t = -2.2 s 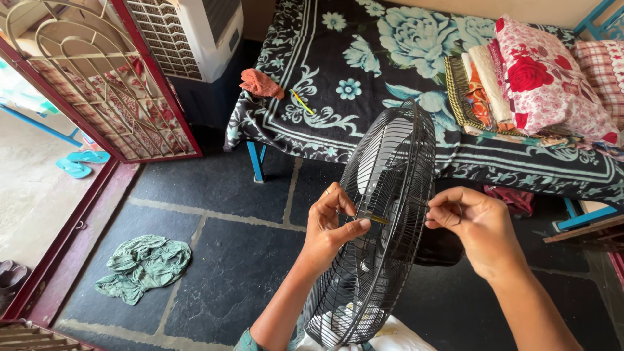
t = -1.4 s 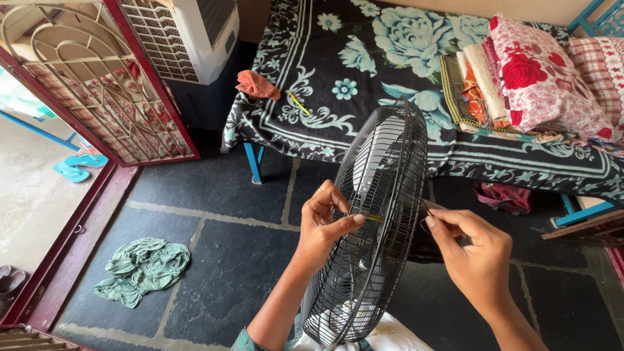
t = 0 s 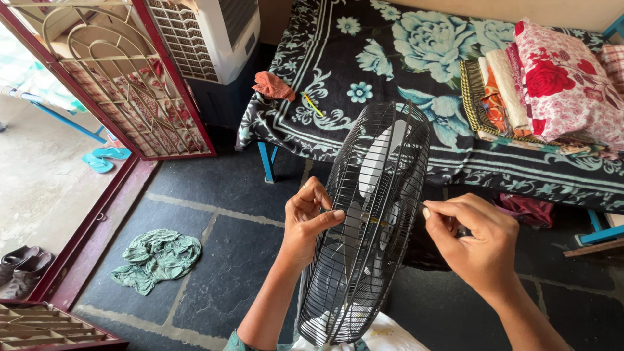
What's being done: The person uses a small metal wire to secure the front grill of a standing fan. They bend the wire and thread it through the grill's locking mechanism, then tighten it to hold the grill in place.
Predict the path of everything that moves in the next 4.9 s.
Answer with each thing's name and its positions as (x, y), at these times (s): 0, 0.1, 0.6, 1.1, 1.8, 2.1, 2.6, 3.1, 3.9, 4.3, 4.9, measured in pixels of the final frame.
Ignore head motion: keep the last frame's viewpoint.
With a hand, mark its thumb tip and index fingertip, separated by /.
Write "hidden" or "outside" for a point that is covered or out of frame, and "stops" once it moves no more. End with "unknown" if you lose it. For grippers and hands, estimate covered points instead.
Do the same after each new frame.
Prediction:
black wire front fan grill: (351, 219) (349, 220) (346, 214) (346, 210) (349, 208) (351, 205) (355, 198) (348, 192) (347, 200) stops
small black metal wire: (417, 203) (413, 202) (408, 198) (403, 203) (384, 197) (378, 187) (384, 183) (380, 180) (387, 190) (389, 189) (376, 176)
left hand: (343, 214)/(321, 215) (341, 216)/(321, 216) (342, 214)/(323, 212) (344, 211)/(325, 210) (346, 208)/(329, 208) (349, 206)/(333, 205) (356, 200)/(341, 198) (350, 186)/(337, 187) (348, 194)/(336, 195) (349, 194)/(335, 195) (350, 190)/(338, 190)
right hand: (428, 208)/(429, 202) (422, 207)/(422, 200) (418, 203)/(419, 197) (413, 210)/(415, 206) (391, 204)/(390, 198) (381, 194)/(383, 188) (387, 190)/(397, 183) (387, 184)/(401, 179) (387, 193)/(404, 186) (382, 191)/(397, 186) (405, 150)/(383, 156)

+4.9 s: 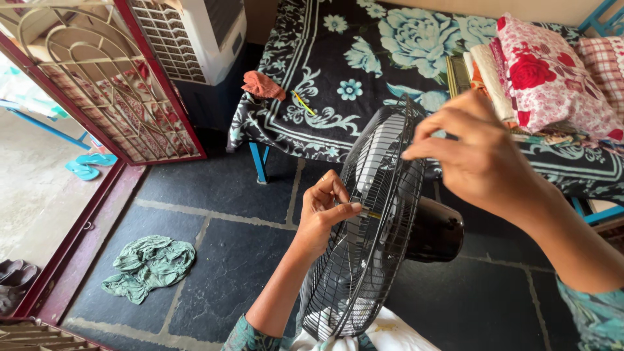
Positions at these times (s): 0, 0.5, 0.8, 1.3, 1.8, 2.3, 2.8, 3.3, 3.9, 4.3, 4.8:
black wire front fan grill: (355, 219) (342, 222) (340, 223) (345, 219) (349, 216) (352, 220) (356, 222) (357, 222) (357, 230) (368, 244) (378, 243)
small black metal wire: (397, 185) (378, 168) (367, 158) hidden hidden hidden hidden hidden hidden hidden (416, 190)
left hand: (358, 208)/(338, 209) (346, 213)/(327, 211) (343, 215)/(324, 212) (346, 212)/(326, 210) (349, 210)/(331, 209) (354, 212)/(335, 210) (360, 212)/(342, 210) (362, 210)/(345, 210) (358, 291)/(336, 270) (339, 319)/(333, 291) (353, 297)/(332, 277)
right hand: (449, 143)/(413, 154) (378, 158)/(368, 172) (380, 171)/(380, 183) (395, 170)/(378, 180) (408, 183)/(381, 180) (409, 180)/(388, 178) (408, 183)/(396, 185) (409, 184)/(401, 186) (409, 185)/(396, 182) (409, 193)/(403, 190) (422, 203)/(409, 188)

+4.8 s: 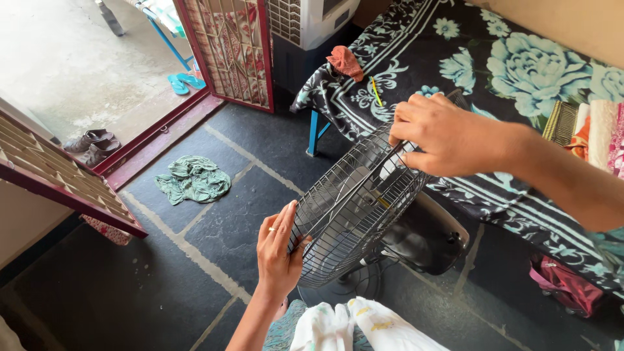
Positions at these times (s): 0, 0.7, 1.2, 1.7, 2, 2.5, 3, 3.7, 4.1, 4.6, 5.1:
black wire front fan grill: (347, 190) (339, 171) (328, 163) (327, 163) (324, 158) (334, 151) (335, 161) (342, 167) (343, 164) (341, 161) (339, 158)
small black metal wire: (402, 150) hidden hidden (387, 101) (388, 97) (407, 134) (430, 178) (423, 178) (422, 169) (419, 161) (411, 138)
left hand: (309, 236)/(293, 203) (307, 224)/(287, 190) (303, 214)/(285, 179) (299, 209)/(283, 174) (295, 205)/(280, 171) (294, 207)/(279, 173) (297, 225)/(280, 193) (304, 239)/(284, 209) (307, 239)/(286, 209) (305, 239)/(284, 208) (301, 237)/(279, 206)
right hand: (402, 164)/(397, 147) (402, 156)/(376, 132) (398, 149)/(368, 123) (381, 123)/(379, 118) (387, 107)/(369, 97) (436, 116)/(438, 121) (402, 159)/(408, 157) (400, 161)/(400, 161) (396, 158)/(397, 153) (388, 147)/(391, 143) (378, 136)/(394, 137)

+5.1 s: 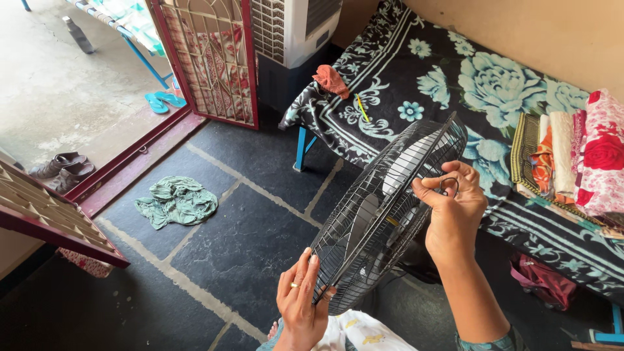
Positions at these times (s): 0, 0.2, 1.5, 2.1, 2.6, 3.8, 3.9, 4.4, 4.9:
small black metal wire: (446, 186) (443, 189) (452, 202) (443, 194) (433, 204) (454, 107) (449, 108) (446, 108) (437, 110)
left hand: (335, 284)/(314, 256) (332, 283)/(311, 254) (330, 283)/(311, 254) (331, 284)/(311, 255) (332, 283)/(312, 255) (336, 281)/(315, 256) (331, 283)/(311, 257) (349, 287)/(322, 261) (331, 267)/(331, 259)
right hand: (411, 183)/(429, 185) (412, 183)/(424, 181) (428, 202)/(428, 200) (420, 198)/(420, 192) (421, 196)/(426, 195) (440, 102)/(423, 109) (438, 102)/(421, 111) (433, 103)/(420, 113) (425, 108)/(414, 118)

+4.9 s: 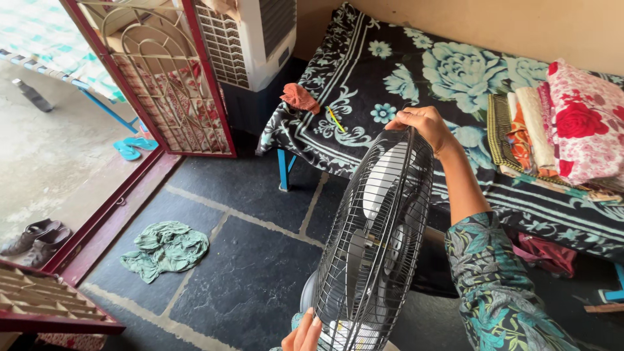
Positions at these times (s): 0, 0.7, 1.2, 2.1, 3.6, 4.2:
black wire front fan grill: (363, 234) (336, 236) (323, 227) (307, 247) (296, 239) (276, 240)
small black metal wire: (411, 114) (421, 101) (389, 111) (295, 109) (299, 114) hidden
left hand: (320, 309)/(318, 301) (330, 329)/(298, 306) (324, 313)/(287, 291) (306, 320)/(270, 293) (290, 313)/(258, 284) (255, 300)/(225, 268)
right hand: (398, 114)/(389, 126) (419, 110)/(411, 94) (383, 124)/(376, 122) (318, 156)/(294, 130) (315, 143)/(291, 123) (327, 137)/(309, 154)

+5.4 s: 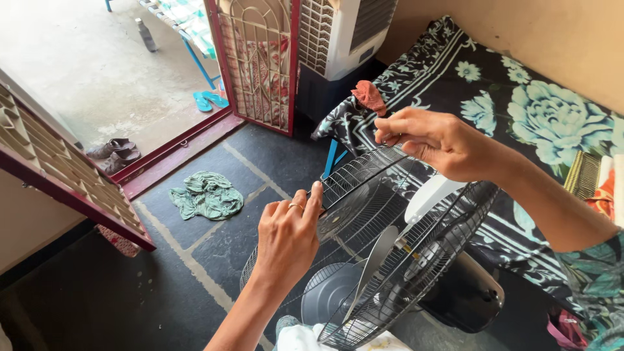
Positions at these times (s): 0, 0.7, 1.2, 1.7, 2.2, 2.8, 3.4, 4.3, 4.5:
black wire front fan grill: (333, 210) (335, 218) (339, 212) (336, 206) (356, 209) (370, 233) (371, 253) (375, 259) (373, 257)
small black metal wire: (388, 137) (408, 127) (401, 141) (378, 153) (428, 146) (425, 172) (435, 182) (438, 202) (437, 203)
left hand: (307, 218)/(316, 182) (308, 223)/(321, 182) (309, 214)/(321, 176) (312, 212)/(319, 173) (328, 215)/(342, 178) (372, 235)/(366, 201) (430, 186)/(442, 171) (446, 215)/(437, 219) (430, 218)/(424, 219)
right hand: (402, 151)/(378, 133) (408, 156)/(386, 145) (413, 166)/(401, 171) (379, 186)/(390, 176) (431, 200)/(429, 179) (427, 172)/(427, 174) (437, 189)/(442, 193) (438, 203)/(446, 195) (445, 209)/(446, 193)

